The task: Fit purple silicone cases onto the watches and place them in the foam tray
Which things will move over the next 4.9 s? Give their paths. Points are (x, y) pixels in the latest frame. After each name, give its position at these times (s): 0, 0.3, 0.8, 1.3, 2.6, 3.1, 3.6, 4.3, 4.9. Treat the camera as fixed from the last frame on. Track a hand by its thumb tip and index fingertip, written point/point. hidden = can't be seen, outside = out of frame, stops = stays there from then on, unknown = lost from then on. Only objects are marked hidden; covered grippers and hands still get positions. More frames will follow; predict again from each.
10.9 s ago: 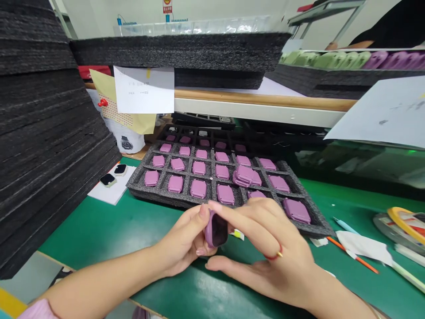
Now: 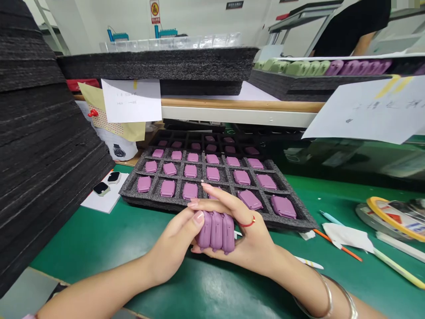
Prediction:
stack of three purple smartwatches: (216, 231) (212, 229) (215, 230) (218, 258) (218, 256) (214, 254) (215, 252) (215, 251) (216, 258)
white wiping cloth: (349, 236) (349, 236) (349, 236) (349, 236) (349, 236) (349, 236) (349, 236) (317, 217) (229, 236)
small white wad: (307, 235) (307, 235) (307, 235) (307, 235) (224, 253) (222, 264) (321, 236) (313, 239) (313, 239)
left hand: (206, 210)/(217, 223) (222, 223)/(216, 222) (235, 258)/(222, 221) (242, 290)/(223, 226) (240, 288)/(225, 250) (237, 286)/(225, 250) (240, 289)/(219, 238) (240, 287)/(221, 237) (239, 296)/(226, 241)
right hand: (195, 245)/(205, 184) (196, 240)/(203, 182) (196, 243)/(208, 175) (271, 260)/(269, 217) (233, 258)/(227, 264) (232, 259)/(229, 271) (324, 239)/(332, 246) (322, 216)/(316, 218) (237, 230)/(227, 232)

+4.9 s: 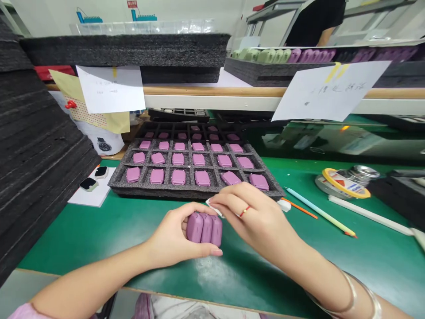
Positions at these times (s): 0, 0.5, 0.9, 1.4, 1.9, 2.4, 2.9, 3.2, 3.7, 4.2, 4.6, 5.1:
stack of three purple smartwatches: (204, 229) (197, 220) (194, 215) (201, 216) (200, 215) (200, 215) (197, 219) (196, 221) (200, 211) (198, 212) (196, 213) (190, 214)
white wiping cloth: (214, 207) (246, 209) stops
left hand: (224, 254)/(212, 215) (218, 246)/(205, 200) (207, 217)/(200, 201) (219, 246)/(212, 206) (219, 240)/(211, 210) (217, 234)/(209, 214) (218, 236)/(212, 207) (210, 234)/(213, 204) (213, 243)/(198, 184) (207, 215)/(207, 204) (207, 212)/(204, 204) (209, 213)/(203, 203)
right hand: (220, 202)/(212, 206) (209, 247)/(196, 188) (182, 224)/(177, 171) (185, 238)/(189, 168) (184, 232)/(187, 169) (186, 230)/(185, 171) (186, 259)/(189, 170) (208, 184)/(185, 178) (185, 230)/(199, 158) (187, 226)/(195, 161) (187, 226)/(192, 164) (185, 221)/(188, 167)

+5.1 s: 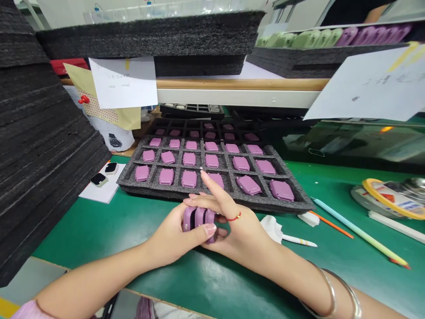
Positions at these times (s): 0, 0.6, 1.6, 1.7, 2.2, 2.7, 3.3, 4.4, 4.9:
stack of three purple smartwatches: (200, 222) (206, 229) (207, 230) (206, 233) (208, 233) (207, 233) (201, 229) (202, 234) (203, 227)
white wiping cloth: (272, 228) (272, 228) (272, 228) (272, 228) (262, 235) (219, 233) (235, 228) stops
small white wad: (309, 218) (309, 218) (220, 224) (229, 223) (295, 221) stops
left hand: (222, 224)/(215, 210) (229, 254)/(218, 221) (227, 260)/(218, 226) (226, 261)/(218, 225) (224, 263)/(219, 227) (225, 261)/(218, 226) (219, 250)/(212, 209) (214, 246)/(224, 215) (227, 260)/(219, 222)
right hand: (194, 228)/(200, 170) (325, 207)/(322, 202) (225, 228)/(219, 234) (237, 224)/(233, 227) (270, 234)/(265, 230) (220, 228)/(215, 231) (228, 187)/(214, 184) (183, 249)/(193, 178) (187, 239)/(192, 187)

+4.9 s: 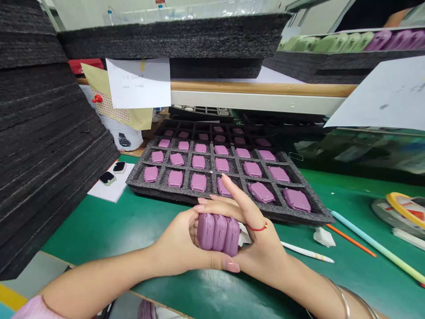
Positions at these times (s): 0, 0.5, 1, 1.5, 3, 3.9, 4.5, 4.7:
stack of three purple smartwatches: (218, 234) (212, 227) (203, 220) (206, 229) (200, 228) (200, 228) (206, 225) (207, 227)
left hand: (245, 273)/(233, 230) (238, 253)/(226, 221) (226, 230)/(228, 215) (205, 203)/(228, 222) (200, 200)/(223, 223) (201, 199)/(219, 223) (202, 200)/(220, 218) (208, 206)/(218, 228)
right hand: (200, 245)/(209, 191) (205, 285)/(208, 187) (223, 259)/(229, 235) (251, 196)/(255, 206) (255, 243)/(246, 244) unknown

